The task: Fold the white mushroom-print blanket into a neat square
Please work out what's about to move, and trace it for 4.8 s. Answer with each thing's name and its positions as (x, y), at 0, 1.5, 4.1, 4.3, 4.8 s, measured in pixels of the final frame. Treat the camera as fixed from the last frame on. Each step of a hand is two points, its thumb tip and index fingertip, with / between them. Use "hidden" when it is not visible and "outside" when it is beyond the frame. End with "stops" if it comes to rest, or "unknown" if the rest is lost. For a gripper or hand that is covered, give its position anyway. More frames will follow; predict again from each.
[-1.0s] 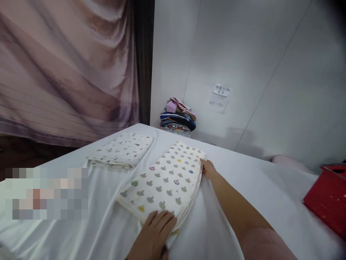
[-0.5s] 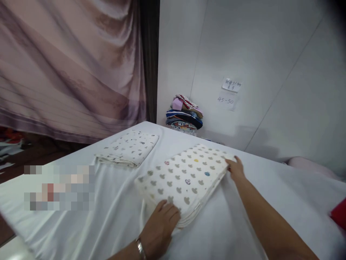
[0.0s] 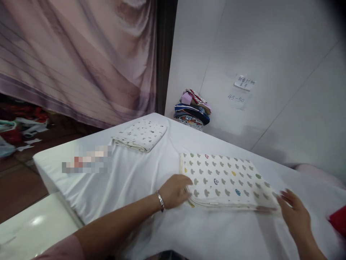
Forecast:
white mushroom-print blanket: (226, 181) (226, 180) (201, 163) stops
left hand: (188, 192)/(193, 185) (183, 163)/(185, 158) (171, 150)/(164, 144) (188, 162)/(186, 155) (244, 194)/(244, 190)
right hand: (267, 190)/(271, 184) (181, 220)/(183, 194) (254, 178)/(251, 181) (257, 194)/(254, 193) (254, 198)/(251, 195)

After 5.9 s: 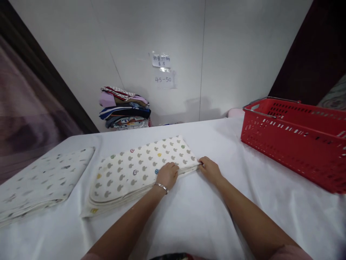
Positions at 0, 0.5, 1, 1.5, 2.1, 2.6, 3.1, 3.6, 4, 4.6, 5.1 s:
left hand: (176, 171)/(179, 172) (175, 175)/(177, 174) (172, 177)/(174, 176) (171, 179)/(174, 177) (162, 180)/(169, 178) (173, 176)/(173, 179) (171, 176)/(173, 177) (173, 181)/(176, 182) (172, 180)/(174, 180) (183, 173)/(183, 174) (183, 176)/(183, 175)
right hand: (202, 165)/(199, 164) (202, 165)/(199, 164) (201, 163)/(197, 161) (196, 169)/(190, 165) (194, 172)/(187, 170) (195, 171)/(189, 167) stops

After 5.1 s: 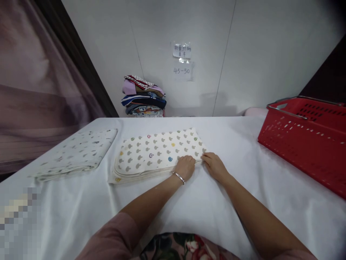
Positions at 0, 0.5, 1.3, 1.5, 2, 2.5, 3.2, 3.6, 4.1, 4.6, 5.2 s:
left hand: (193, 164)/(193, 164) (193, 165)/(194, 165) (172, 170)/(173, 170) (172, 167)/(173, 169) (173, 170)/(175, 171) (153, 175)/(155, 174) (144, 174)/(148, 173) (142, 178)/(146, 177) (145, 179)/(147, 179) (127, 181)/(128, 181) (126, 182)/(130, 178)
right hand: (206, 161)/(200, 159) (198, 166)/(192, 163) (199, 166)/(193, 163) (197, 166)/(193, 165) (185, 170)/(178, 165) (179, 171)/(175, 168) (176, 171)/(176, 169) (177, 171)/(176, 169) (171, 175)/(167, 168) (156, 179)/(151, 174) (155, 180)/(150, 174)

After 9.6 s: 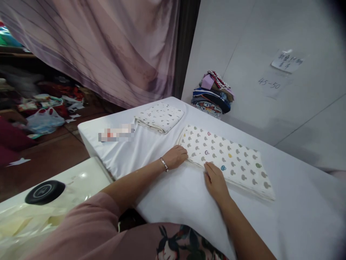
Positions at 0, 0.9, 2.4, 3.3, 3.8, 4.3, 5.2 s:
left hand: (187, 158)/(186, 159) (185, 158)/(185, 160) (184, 159)/(185, 160) (184, 158)/(186, 160) (184, 158)/(183, 158) (179, 147)/(175, 146) (196, 149)/(198, 141)
right hand: (206, 174)/(203, 164) (206, 173)/(203, 164) (196, 161)/(192, 162) (195, 164)/(191, 164) (196, 166)/(190, 163) stops

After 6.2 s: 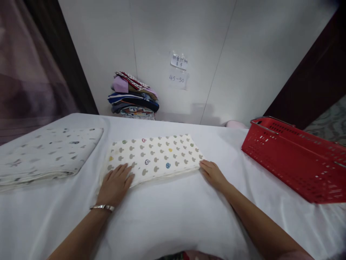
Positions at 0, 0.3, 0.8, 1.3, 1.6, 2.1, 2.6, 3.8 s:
right hand: (203, 171)/(198, 165) (211, 164)/(207, 161) (208, 162)/(204, 160) (208, 164)/(205, 161) (208, 166)/(205, 163) (195, 164)/(193, 155) (189, 164)/(188, 157) (195, 159)/(196, 153)

